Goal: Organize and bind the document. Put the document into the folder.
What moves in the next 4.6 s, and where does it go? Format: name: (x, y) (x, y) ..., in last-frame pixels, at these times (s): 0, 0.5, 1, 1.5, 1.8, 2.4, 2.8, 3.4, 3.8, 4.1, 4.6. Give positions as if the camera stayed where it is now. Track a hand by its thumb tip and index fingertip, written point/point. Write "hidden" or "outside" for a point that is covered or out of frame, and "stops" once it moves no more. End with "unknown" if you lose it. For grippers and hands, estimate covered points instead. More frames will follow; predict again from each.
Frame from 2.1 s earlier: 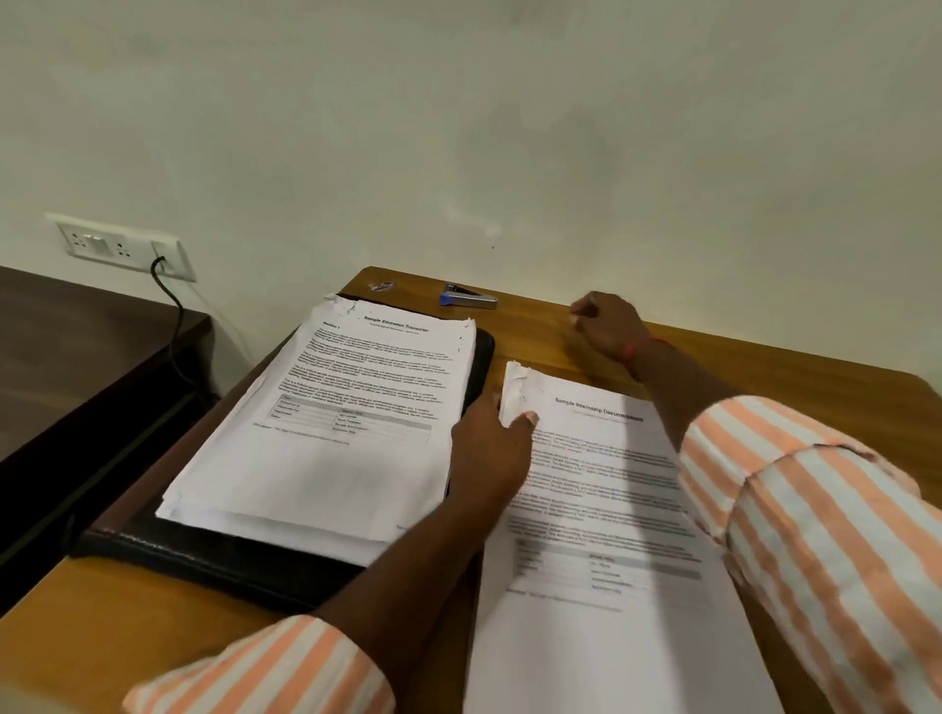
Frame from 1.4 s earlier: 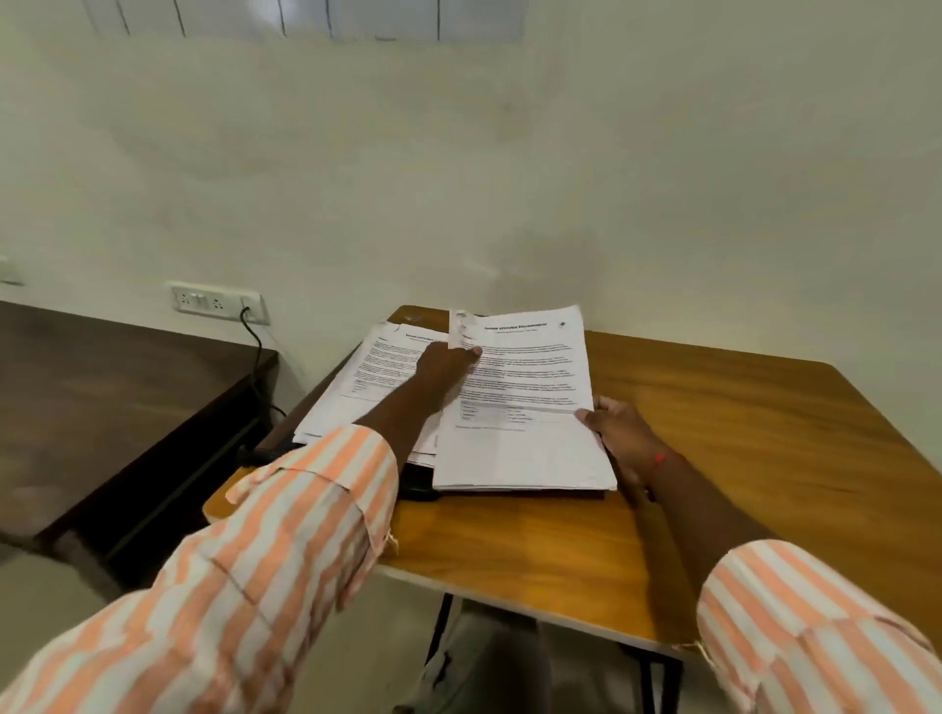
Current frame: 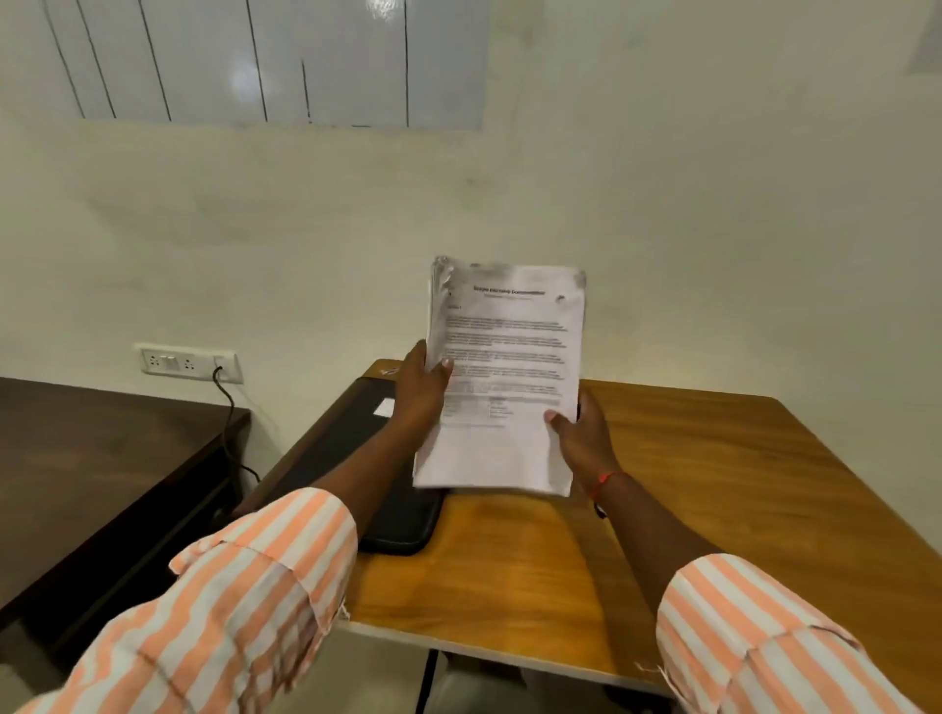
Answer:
stapled printed document: (503, 377) (572, 414) (559, 417) (574, 409) (640, 458) (730, 469) (729, 458) (743, 459) stops
black zippered folder: (353, 456) (353, 456) (353, 456) (353, 456) (353, 456) (353, 456) (353, 456) (353, 456) (353, 456) (357, 467) (433, 529)
left hand: (449, 356)/(443, 349) (514, 373)/(500, 376) (511, 401)/(503, 389) (532, 416)/(512, 407) (601, 480)/(574, 456) (705, 498)/(670, 458) (706, 483)/(670, 457) (662, 491)/(616, 454) (474, 478)/(429, 441) (446, 491)/(404, 457) (384, 598)/(425, 540)
right hand: (550, 411)/(553, 390) (613, 415)/(626, 393) (593, 443)/(605, 421) (597, 471)/(610, 444) (667, 499)/(684, 478) (795, 517)/(807, 507) (800, 507)/(834, 485) (714, 503)/(737, 476) (503, 489)/(513, 468) (451, 459)/(461, 436) (499, 446)/(534, 435)

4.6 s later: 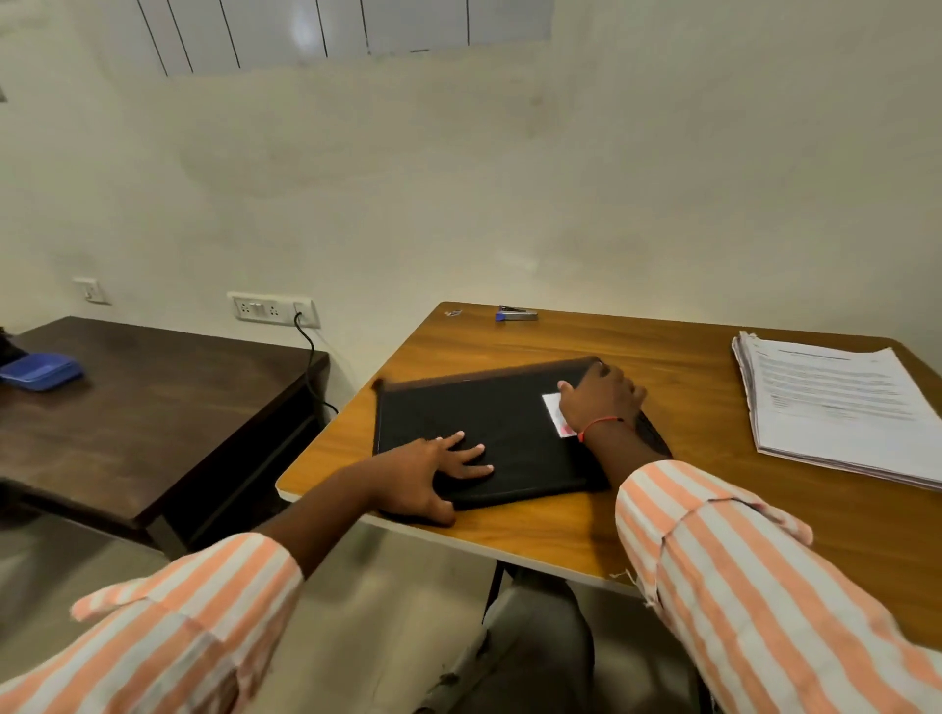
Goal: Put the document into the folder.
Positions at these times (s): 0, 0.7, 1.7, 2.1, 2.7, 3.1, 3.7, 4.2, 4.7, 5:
black zippered folder: (500, 434) (540, 412) (530, 398) (544, 396) (568, 391) (570, 387) (574, 387) (587, 386) (592, 380) (598, 378)
left hand: (452, 513)/(490, 466) (595, 479)/(611, 437) (604, 453)/(607, 424) (640, 446)/(628, 415) (587, 447)/(579, 408) (574, 441)/(557, 407) (579, 435)/(560, 411) (577, 454)/(571, 421) (605, 454)/(584, 446) (577, 438)/(566, 388)
right hand: (563, 382)/(601, 372) (697, 409)/(707, 392) (688, 424)/(683, 417) (718, 456)/(709, 448) (732, 438)/(738, 424) (710, 441)/(718, 427) (692, 441)/(687, 433) (676, 434)/(673, 430) (609, 453)/(604, 461) (651, 439)/(640, 445)

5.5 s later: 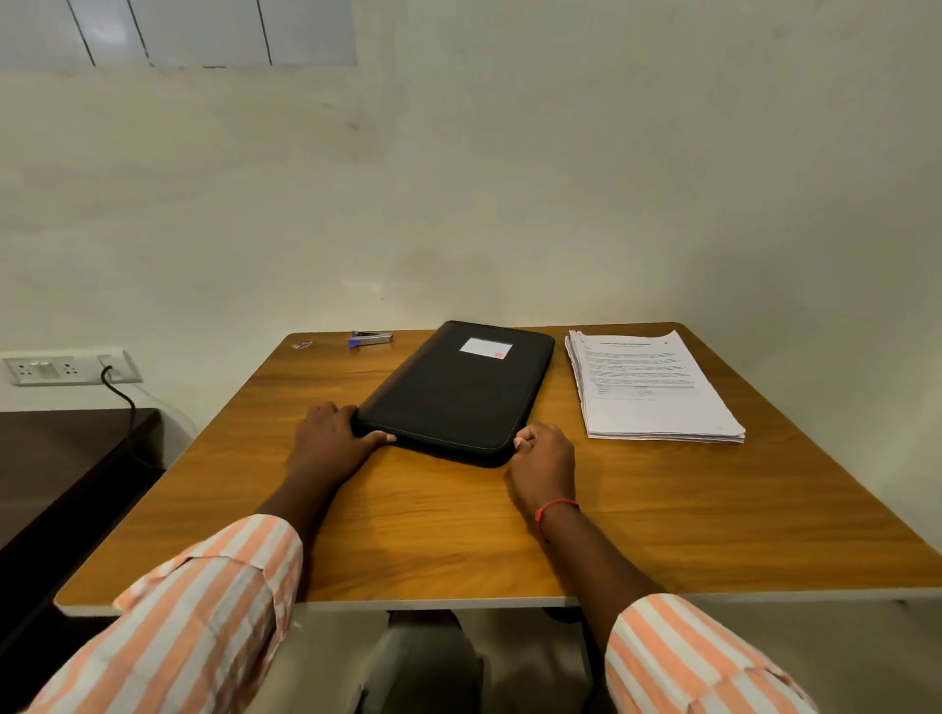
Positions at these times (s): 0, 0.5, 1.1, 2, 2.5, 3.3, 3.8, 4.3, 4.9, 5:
black zippered folder: (465, 389) (470, 383) (511, 391) (492, 401) (463, 397) (409, 411) (409, 410) (413, 413) (413, 427) (412, 428)
left hand: (392, 430)/(355, 412) (416, 432)/(366, 443) (453, 468)/(441, 467) (456, 477)/(428, 450) (410, 425)/(406, 436) (362, 444)/(261, 448) (343, 463)/(274, 414) (326, 428)/(316, 414) (421, 456)/(392, 443) (413, 456)/(388, 442)
right hand: (525, 445)/(514, 445) (528, 444)/(525, 449) (460, 474)/(456, 474) (569, 425)/(604, 420) (482, 393)/(476, 381) (493, 467)/(503, 472) (540, 462)/(542, 491) (427, 538)/(448, 578) (569, 446)/(585, 459) (569, 450)/(582, 471)

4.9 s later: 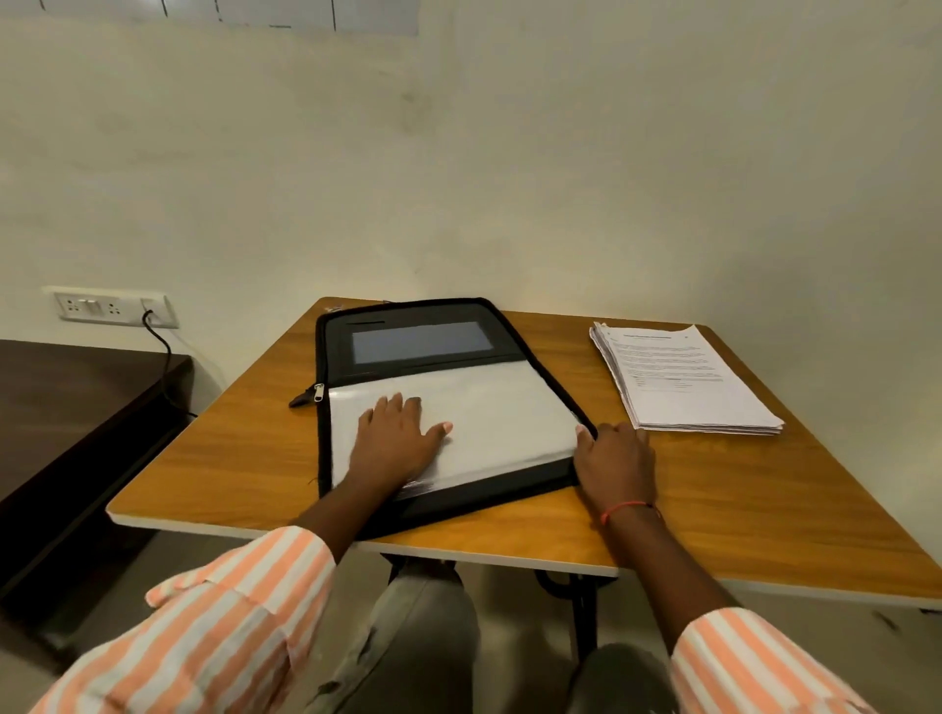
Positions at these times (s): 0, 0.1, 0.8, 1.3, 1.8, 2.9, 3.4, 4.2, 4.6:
stapled printed document: (677, 375) (677, 375) (677, 375) (680, 371) (679, 380) (683, 389) (690, 383) (606, 437) (614, 440)
left hand: (445, 422)/(417, 408) (437, 421)/(413, 406) (515, 448)/(504, 432) (506, 433)/(495, 430) (505, 433)/(495, 432) (504, 435)/(494, 433) (506, 434)/(497, 431) (551, 401)/(527, 406) (561, 417)/(545, 421)
right hand: (587, 428)/(601, 444) (588, 432)/(597, 453) (563, 420)/(565, 454) (633, 408)/(648, 408) (636, 414)/(642, 408) (623, 422)/(652, 406) (628, 395)/(659, 391) (612, 390)/(631, 407) (649, 419)/(650, 417)

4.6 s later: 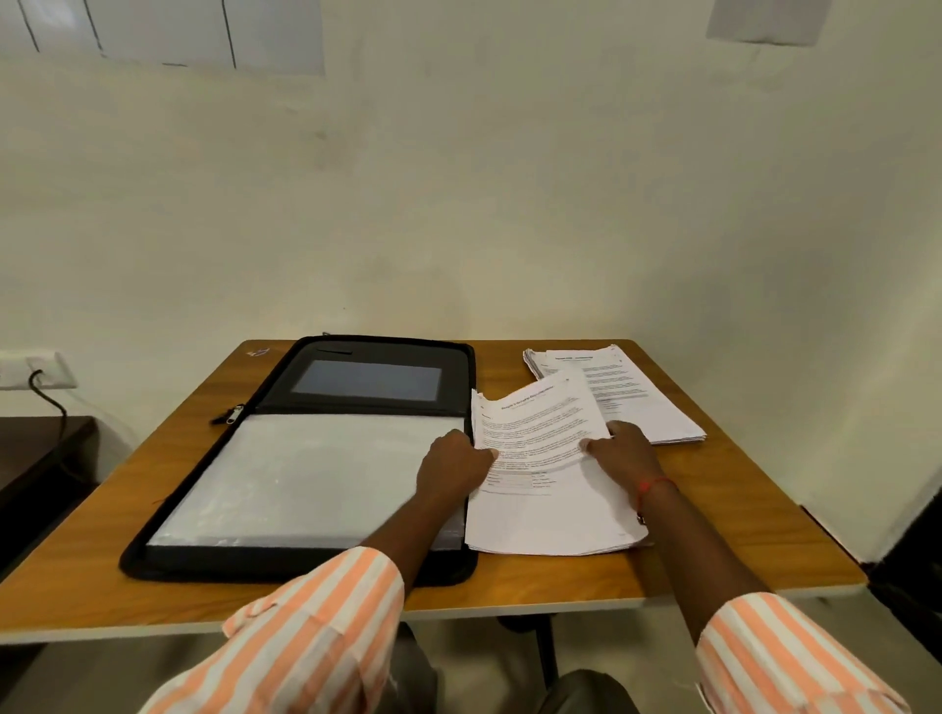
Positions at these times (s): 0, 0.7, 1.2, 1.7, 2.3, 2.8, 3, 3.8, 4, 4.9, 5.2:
stapled printed document: (549, 468) (573, 374) (568, 387) (544, 401) (564, 433) (593, 436) (598, 435) (585, 477) (568, 486) (560, 460) (549, 463)
left hand: (497, 449)/(482, 454) (506, 337)/(498, 334) (508, 383)/(500, 370) (489, 384)/(487, 376) (428, 377)/(413, 373) (445, 457)/(442, 459) (432, 446)/(430, 455) (437, 428)/(433, 434) (452, 436)/(434, 452) (438, 413)/(438, 424) (456, 431)/(445, 443)
right hand: (583, 441)/(584, 439) (614, 370)/(627, 345) (599, 407)/(613, 386) (621, 389)/(615, 383) (624, 456)/(626, 439) (637, 474)/(649, 454) (644, 477)/(657, 459) (648, 512)/(651, 491) (630, 528)/(629, 499) (624, 499)/(617, 471) (616, 481)/(610, 457)

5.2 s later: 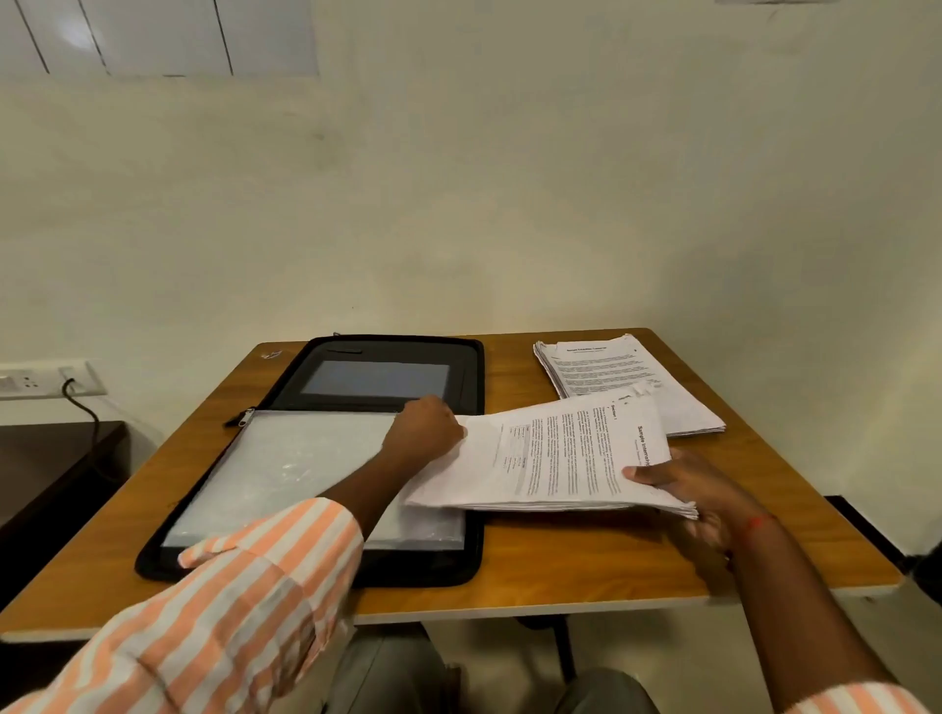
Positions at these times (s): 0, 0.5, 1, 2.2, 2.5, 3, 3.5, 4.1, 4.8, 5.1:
stapled printed document: (552, 459) (514, 480) (417, 474) (331, 469) (319, 465) (320, 472) (320, 478) (312, 472) stops
left hand: (461, 428)/(450, 441) (454, 474)/(444, 450) (460, 491)/(449, 468) (453, 481)/(441, 469) (457, 483)/(442, 461) (440, 511)/(448, 479) (443, 516)/(442, 468) (425, 502)/(426, 487) (434, 506)/(430, 494) (426, 499)/(424, 484)
right hand: (625, 477)/(619, 452) (583, 466)/(584, 458) (527, 462)/(523, 456) (456, 446)/(451, 443) (446, 441)/(442, 438) (464, 453)/(452, 443) (466, 458)/(458, 427) (479, 461)/(471, 455) (457, 491)/(448, 461) (445, 477)/(426, 451)

